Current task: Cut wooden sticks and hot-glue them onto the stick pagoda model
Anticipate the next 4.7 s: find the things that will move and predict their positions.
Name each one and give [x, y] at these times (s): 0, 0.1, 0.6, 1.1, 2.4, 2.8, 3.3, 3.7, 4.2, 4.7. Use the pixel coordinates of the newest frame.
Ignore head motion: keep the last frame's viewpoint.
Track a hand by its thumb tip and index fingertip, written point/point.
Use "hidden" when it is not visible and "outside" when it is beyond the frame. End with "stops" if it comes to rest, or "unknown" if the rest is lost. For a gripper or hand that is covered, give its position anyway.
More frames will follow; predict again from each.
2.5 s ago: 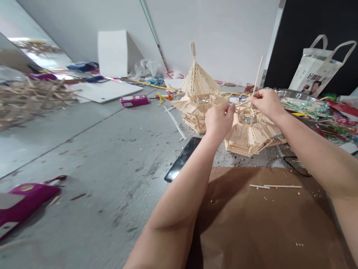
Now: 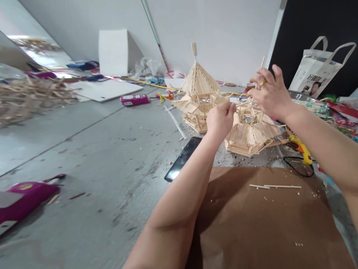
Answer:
left hand: [233, 105]/[235, 114] [233, 105]/[235, 114] [233, 105]/[235, 114] [232, 105]/[235, 115] [231, 106]/[235, 112] [231, 108]/[235, 114] [231, 108]/[235, 114] [230, 108]/[234, 113] [229, 106]/[232, 114] [223, 92]/[228, 95]
right hand: [255, 97]/[248, 99] [253, 98]/[245, 102] [241, 99]/[242, 101] [243, 100]/[244, 103] [254, 103]/[247, 94] [254, 106]/[246, 99] [254, 106]/[248, 103] [254, 107]/[247, 103] [258, 108]/[251, 102] [292, 147]/[291, 150]

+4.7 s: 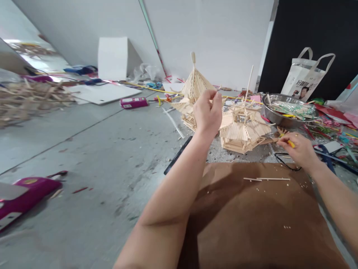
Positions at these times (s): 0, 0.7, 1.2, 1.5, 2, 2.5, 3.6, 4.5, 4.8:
unfinished stick pagoda with a thin center pole: [243, 129] [244, 131] [245, 129] [244, 131] [245, 138] stops
short thin wooden stick: [252, 179] [252, 179] [252, 179] [252, 179] [252, 179] [252, 179] [267, 161] [251, 113] [248, 115]
left hand: [217, 94]/[222, 97] [241, 154]/[240, 149] [244, 155]/[240, 145] [239, 153]/[236, 146] [230, 156]/[227, 151] [226, 157]/[223, 153] [254, 168]/[256, 167] [234, 119]/[231, 128] [234, 119]/[230, 128]
right hand: [279, 142]/[279, 145] [269, 129]/[271, 127] [268, 129]/[270, 128] [268, 134]/[270, 132] [268, 153]/[268, 146] [274, 164]/[273, 158] [273, 167]/[269, 162] [262, 108]/[263, 109] [256, 113]/[257, 114]

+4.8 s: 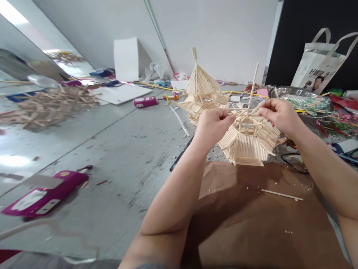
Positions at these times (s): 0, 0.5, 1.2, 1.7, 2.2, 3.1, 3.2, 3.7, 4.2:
yellow hot glue gun: [304, 146] [304, 146] [304, 146] [304, 146] [304, 146] [303, 144] [305, 142] [324, 114] [279, 115]
short thin wooden stick: [249, 113] [246, 116] [246, 116] [246, 116] [247, 116] [242, 116] [241, 116] [240, 114] [234, 116]
left hand: [233, 118]/[228, 128] [234, 119]/[230, 128] [235, 120]/[230, 130] [235, 120]/[230, 129] [236, 120]/[230, 130] [229, 117]/[226, 126] [229, 117]/[227, 126] stops
right hand: [257, 111]/[259, 111] [252, 113]/[252, 115] [250, 115]/[247, 117] [251, 113]/[250, 112] [280, 121]/[279, 120] [300, 149]/[307, 156] [306, 147]/[310, 152] [311, 131]/[309, 129] [270, 126]/[276, 130]

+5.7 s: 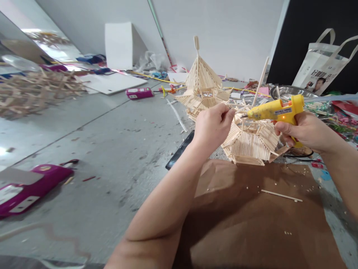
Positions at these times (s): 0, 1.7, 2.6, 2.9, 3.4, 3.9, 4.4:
yellow hot glue gun: [281, 113] hidden [287, 110] [287, 110] [296, 113] [305, 115] [330, 132]
short thin wooden stick: [242, 111] [245, 111] [247, 114] [247, 115] [248, 115] stops
left hand: [232, 112]/[229, 123] [234, 112]/[230, 124] [236, 114]/[232, 125] [237, 114]/[231, 125] stops

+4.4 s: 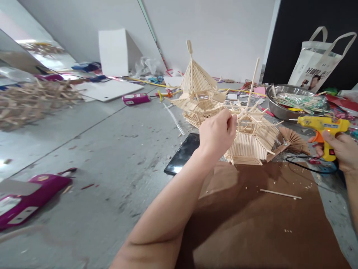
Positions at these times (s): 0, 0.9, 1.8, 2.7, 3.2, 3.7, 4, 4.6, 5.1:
yellow hot glue gun: [324, 129] [310, 145] hidden hidden hidden hidden hidden hidden hidden
right hand: [319, 131]/[315, 140] [305, 149]/[313, 158] [244, 115]/[248, 108] stops

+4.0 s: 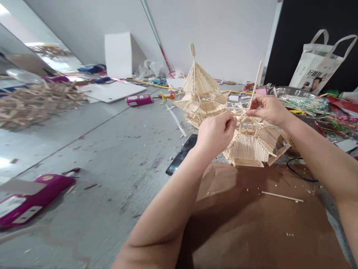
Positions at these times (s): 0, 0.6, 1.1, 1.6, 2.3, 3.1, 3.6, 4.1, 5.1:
left hand: [233, 121]/[228, 131] [233, 121]/[229, 131] [233, 121]/[230, 132] [233, 121]/[229, 131] [233, 121]/[229, 132] [227, 113]/[225, 127] [221, 128]/[218, 135] [221, 135]/[219, 138] [219, 113]/[221, 119]
right hand: [245, 115]/[250, 111] [245, 115]/[249, 111] [245, 114]/[250, 111] [245, 115]/[250, 111] [246, 114]/[250, 111] [248, 115]/[250, 107] [269, 112]/[271, 108] [287, 127]/[293, 121] [278, 145]/[274, 138]

